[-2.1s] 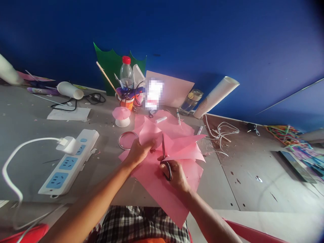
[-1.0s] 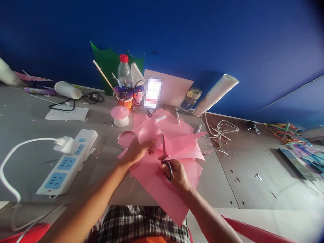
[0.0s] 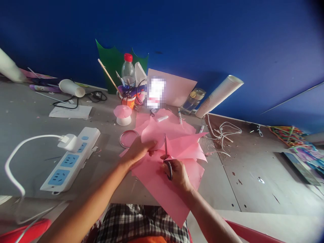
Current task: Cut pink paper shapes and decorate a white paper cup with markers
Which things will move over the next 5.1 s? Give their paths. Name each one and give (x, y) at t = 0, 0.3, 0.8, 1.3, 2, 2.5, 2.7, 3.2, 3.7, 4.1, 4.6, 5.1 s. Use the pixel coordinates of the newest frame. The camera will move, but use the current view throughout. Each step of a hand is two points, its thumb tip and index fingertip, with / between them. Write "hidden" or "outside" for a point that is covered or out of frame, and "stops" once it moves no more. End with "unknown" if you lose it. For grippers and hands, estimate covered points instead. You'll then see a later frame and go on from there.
black-handled scissors: (167, 159) (167, 159) (167, 159) (166, 159) (166, 160) (179, 154) (197, 143) (238, 158) (196, 142) (174, 133) (174, 137) (176, 136)
pink paper circle: (152, 134) (153, 135) (153, 135) (151, 135) (150, 136) (152, 137) (151, 139) (149, 134) (152, 139) (155, 145) (159, 147) (157, 138)
pink paper sheet with cut edge: (185, 146) (186, 145) (186, 146) (186, 147) (185, 147) (178, 134) (185, 146) (200, 147) (188, 155) stops
left hand: (156, 143)/(152, 150) (157, 145)/(154, 152) (156, 145)/(153, 152) (154, 144)/(152, 149) (153, 144)/(150, 150) (153, 144)/(149, 150) (153, 144)/(150, 150) (152, 140)/(150, 144) (154, 144)/(150, 149) (157, 152)/(155, 155) (159, 153)/(156, 157) (159, 141)/(156, 139)
right hand: (161, 165)/(161, 164) (162, 164)/(165, 170) (161, 164)/(166, 171) (161, 165)/(166, 172) (160, 166)/(161, 166) (175, 157)/(171, 159) (196, 144)/(189, 146) (239, 164)/(229, 146) unknown

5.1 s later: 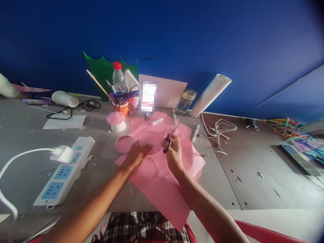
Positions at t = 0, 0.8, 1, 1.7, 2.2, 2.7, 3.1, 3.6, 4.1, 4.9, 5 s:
black-handled scissors: (170, 139) (157, 147) stops
pink paper circle: (151, 142) (142, 138) (142, 138) (142, 138) (142, 137) (141, 138) stops
left hand: (153, 145)/(150, 144) (144, 140)/(142, 144) (144, 141)/(139, 146) (143, 141)/(134, 147) (144, 141)/(134, 148) (144, 140)/(135, 148) (143, 140)/(136, 146) (142, 139)/(139, 143) (141, 140)/(138, 143) (140, 140)/(134, 144) (139, 140)/(135, 143)
right hand: (163, 141)/(167, 136) (154, 151)/(152, 149) (155, 150)/(152, 149) (155, 149)/(152, 149) (155, 149)/(152, 149) (154, 149)/(151, 149) (154, 150)/(153, 150) stops

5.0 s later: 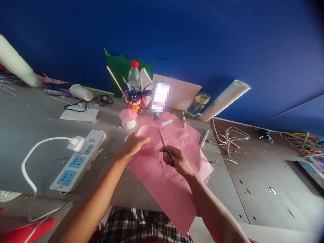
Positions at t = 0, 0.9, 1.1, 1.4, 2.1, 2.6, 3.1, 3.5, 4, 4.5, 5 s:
pink paper circle: (149, 138) (147, 140) (148, 140) (147, 140) (147, 140) (147, 140) (147, 140) (148, 140) (150, 142) (152, 144) (152, 144)
left hand: (149, 138)/(144, 141) (148, 140)/(146, 141) (148, 140)/(145, 141) (148, 140)/(145, 141) (148, 140)/(146, 140) (148, 141)/(147, 140) (147, 141)/(147, 139) (148, 142)/(148, 140) (150, 144)/(148, 145) (151, 147)/(151, 148) (152, 148)/(148, 150)

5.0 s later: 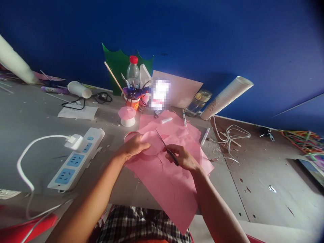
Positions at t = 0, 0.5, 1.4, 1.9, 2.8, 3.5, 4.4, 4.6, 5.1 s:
black-handled scissors: (166, 148) (166, 147) (166, 148) (169, 144) (179, 138) (178, 139) (169, 145) stops
pink paper circle: (151, 142) (152, 143) (151, 143) (151, 143) (158, 151) (163, 139) (156, 138) stops
left hand: (151, 146)/(148, 148) (151, 146)/(146, 147) (151, 146)/(150, 147) (151, 145)/(149, 146) (157, 154)/(158, 154) (163, 145)/(164, 141) unknown
right hand: (166, 155)/(163, 153) (166, 154)/(164, 153) (165, 155)/(163, 153) (168, 148)/(166, 147) (173, 144)/(174, 136) (171, 142)/(176, 135) (165, 147)/(162, 146) (165, 147)/(164, 150) (164, 147)/(163, 149)

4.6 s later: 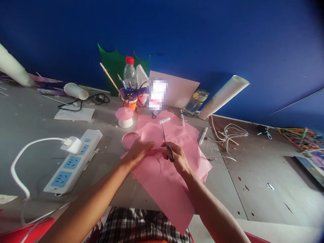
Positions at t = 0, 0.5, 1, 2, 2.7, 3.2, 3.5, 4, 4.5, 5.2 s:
black-handled scissors: (167, 145) (166, 145) (166, 145) (173, 140) (176, 139) (174, 139) (173, 140) (164, 146) stops
left hand: (155, 145)/(149, 148) (156, 145)/(147, 148) (154, 146)/(145, 148) (158, 147)/(159, 144) (158, 146)/(157, 144) (157, 141)/(159, 141) (155, 141)/(154, 140) (150, 134)/(148, 133) (151, 135)/(149, 137) (151, 135)/(149, 136)
right hand: (163, 148)/(162, 150) (162, 147)/(161, 149) (162, 148)/(161, 149) (167, 146)/(166, 138) (169, 142)/(170, 137) (168, 147)/(171, 136) (168, 145)/(168, 137) (159, 148)/(158, 146) (158, 150)/(157, 146) (158, 150)/(157, 147)

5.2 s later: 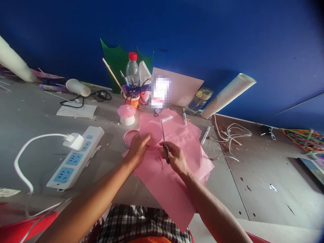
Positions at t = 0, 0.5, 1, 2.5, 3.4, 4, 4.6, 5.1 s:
black-handled scissors: (165, 145) (164, 145) (164, 145) (175, 136) (172, 135) (169, 134) stops
pink paper circle: (151, 133) (151, 133) (151, 133) (157, 135) (155, 134) (165, 149) stops
left hand: (153, 133)/(151, 134) (153, 133)/(151, 134) (152, 133)/(150, 134) (157, 137)/(158, 136) (151, 134)/(147, 126) (163, 146)/(162, 138) (148, 138)/(141, 124) (142, 140)/(141, 128)
right hand: (160, 148)/(159, 145) (159, 148)/(158, 146) (159, 149)/(159, 146) (175, 140)/(177, 132) (173, 142)/(170, 139) (180, 136)/(173, 137) (171, 145)/(169, 140) (173, 143)/(170, 139)

